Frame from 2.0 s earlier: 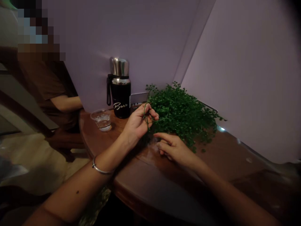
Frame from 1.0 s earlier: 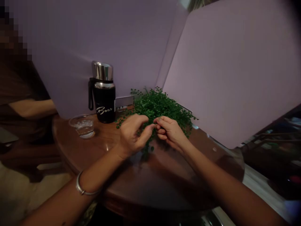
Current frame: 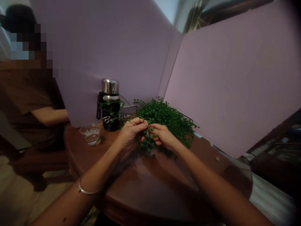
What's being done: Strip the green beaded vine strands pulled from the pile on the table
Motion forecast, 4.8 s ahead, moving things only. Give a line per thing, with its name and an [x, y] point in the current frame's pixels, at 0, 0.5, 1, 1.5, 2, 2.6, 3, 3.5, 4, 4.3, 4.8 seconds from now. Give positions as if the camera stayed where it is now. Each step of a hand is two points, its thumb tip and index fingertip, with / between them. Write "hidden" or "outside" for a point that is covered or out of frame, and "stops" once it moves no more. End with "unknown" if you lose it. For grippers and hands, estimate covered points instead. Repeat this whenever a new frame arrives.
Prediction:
green beaded vine strand: [143, 129] [136, 128] [132, 165] [128, 181] [119, 193] outside [128, 184] [128, 192] [125, 189] [125, 188] [118, 187]
left hand: [151, 125]/[148, 125] [143, 124]/[140, 126] [138, 165]/[137, 162] [140, 183]/[138, 185] [130, 202]/[125, 207] [92, 220]/outside [137, 183]/[133, 196] [143, 194]/[137, 208] [138, 185]/[133, 199] [138, 187]/[131, 202] [131, 180]/[125, 195]
right hand: [149, 129]/[147, 128] [150, 139]/[149, 135] [150, 174]/[146, 169] [150, 164]/[148, 164] [154, 170]/[155, 177] [195, 184]/[195, 188] [154, 187]/[152, 194] [138, 198]/[139, 211] [141, 192]/[141, 196] [133, 201]/[132, 212] [143, 197]/[144, 207]

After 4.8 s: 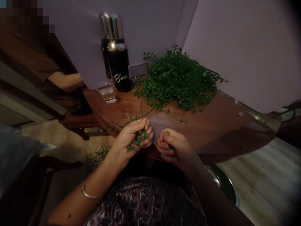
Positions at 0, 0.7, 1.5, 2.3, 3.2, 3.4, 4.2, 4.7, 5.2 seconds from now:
green beaded vine strand: [140, 126] [143, 125] [140, 122] [134, 119] [131, 117] [131, 115] [98, 93] [131, 115] [127, 113]
left hand: [151, 121]/[146, 131] [144, 115]/[147, 124] [142, 115]/[146, 123] [134, 116]/[138, 123] [133, 113]/[136, 120] [131, 113]/[135, 118] [94, 95]/[99, 100] [135, 113]/[139, 121] [128, 109]/[132, 118]
right hand: [163, 133]/[163, 140] [154, 139]/[158, 150] [148, 144]/[149, 152] [161, 140]/[159, 138] [147, 152]/[148, 166] [147, 153]/[149, 167] [149, 155]/[147, 159] [144, 140]/[146, 149] [140, 153]/[145, 162]

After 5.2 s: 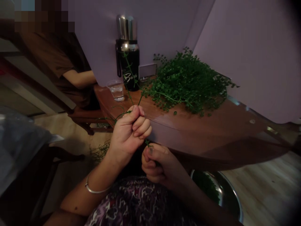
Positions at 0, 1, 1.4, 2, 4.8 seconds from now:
green beaded vine strand: [136, 110] [138, 113] [142, 114] [151, 122] hidden
left hand: [137, 107]/[142, 115] [139, 109]/[144, 115] [145, 112]/[148, 117] [156, 121]/[161, 126] [131, 107]/[138, 100]
right hand: [147, 150]/[150, 160] [150, 146]/[148, 152] [167, 141]/[165, 139] [162, 135]/[159, 130] unknown

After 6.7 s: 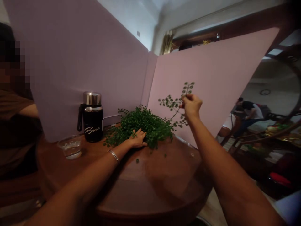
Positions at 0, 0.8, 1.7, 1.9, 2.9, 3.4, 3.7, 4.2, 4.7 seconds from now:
green beaded vine strand: [176, 108] [187, 79] [112, 110] [107, 112] [110, 177] [111, 180] [112, 182] [113, 186] [123, 180]
left hand: [147, 145]/[147, 135] [146, 141]/[147, 132] [115, 103]/[111, 102] [109, 105]/[105, 106] [112, 165]/[109, 161] unknown
right hand: [182, 96]/[183, 96] [212, 42]/[211, 43] [162, 204]/[159, 183] [141, 184]/[139, 168] [174, 179]/[175, 178] [194, 175]/[197, 179] [218, 200]/[222, 208] [189, 171]/[185, 166] [133, 153]/[132, 155]

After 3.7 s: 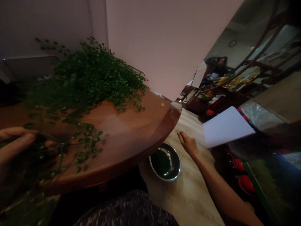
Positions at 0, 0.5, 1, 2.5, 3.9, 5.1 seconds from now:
green beaded vine strand: [32, 160] [29, 167] [46, 155] [48, 163] outside outside
right hand: [177, 133]/[178, 137] [156, 119]/[153, 115] [58, 111]/[61, 114] [64, 123]/[70, 126] [64, 141]/[70, 141] [76, 145]/[84, 147]

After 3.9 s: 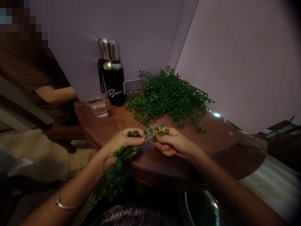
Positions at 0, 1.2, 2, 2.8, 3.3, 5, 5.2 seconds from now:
green beaded vine strand: [126, 151] [99, 150] [122, 148] [122, 144] [96, 142] [106, 158] [113, 155]
left hand: [147, 140]/[144, 140] [123, 143]/[120, 142] [138, 140]/[135, 142] [136, 136]/[133, 139] [117, 139]/[112, 141] [119, 154]/[114, 158] [128, 153]/[122, 155]
right hand: [157, 140]/[156, 141] [161, 146]/[162, 150] [150, 142]/[154, 145] [152, 136]/[154, 142] [156, 144]/[159, 150] [163, 121]/[166, 126] [154, 128]/[154, 135]

